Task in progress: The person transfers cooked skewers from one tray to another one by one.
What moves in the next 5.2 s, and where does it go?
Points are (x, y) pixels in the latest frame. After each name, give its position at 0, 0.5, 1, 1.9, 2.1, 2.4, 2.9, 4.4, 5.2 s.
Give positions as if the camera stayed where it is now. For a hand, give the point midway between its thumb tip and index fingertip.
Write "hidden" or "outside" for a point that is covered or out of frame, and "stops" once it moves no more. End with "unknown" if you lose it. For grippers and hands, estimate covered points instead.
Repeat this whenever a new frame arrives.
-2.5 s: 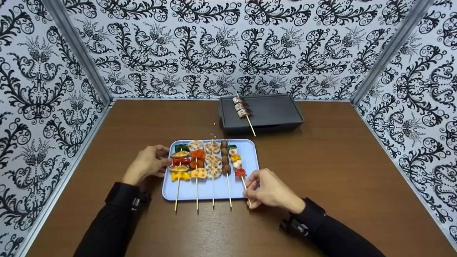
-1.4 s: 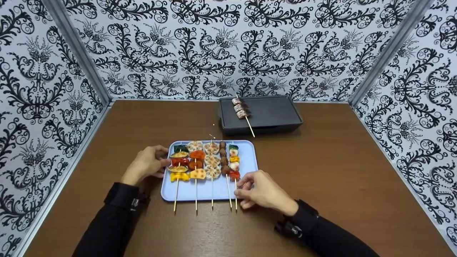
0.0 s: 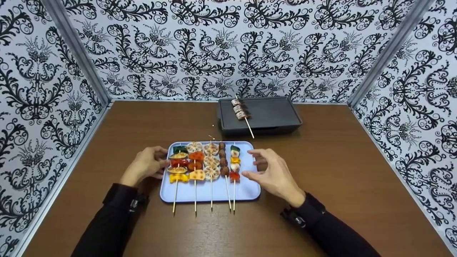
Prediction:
right hand: (247, 165) (254, 150) (253, 137) (248, 129) (249, 130) (250, 131) (255, 133) (259, 138) (257, 142)

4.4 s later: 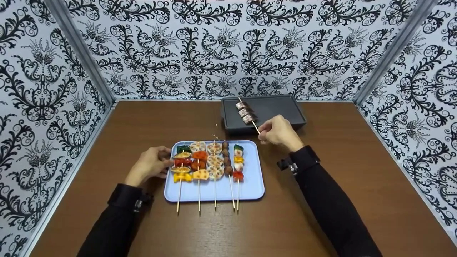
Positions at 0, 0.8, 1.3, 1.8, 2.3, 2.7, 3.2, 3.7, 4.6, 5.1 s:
skewer of three silver-skinned fish chunks: (249, 119) (250, 121) (251, 120) (252, 119) (255, 124) (258, 131) (259, 142) (259, 151) (256, 163) (254, 168)
right hand: (262, 137) (261, 141) (259, 141) (260, 141) (263, 148) (265, 157) (267, 170) (267, 179) (264, 192) (262, 196)

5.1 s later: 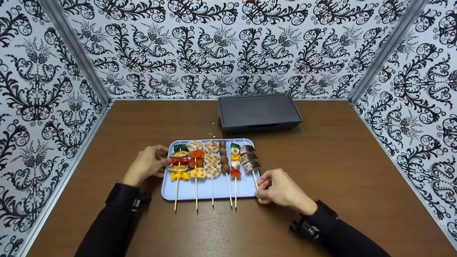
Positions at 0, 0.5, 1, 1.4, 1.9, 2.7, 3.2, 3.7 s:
right hand: (260, 194) (254, 194) (249, 197) (249, 197) (249, 194) (264, 176) (277, 164) (288, 157)

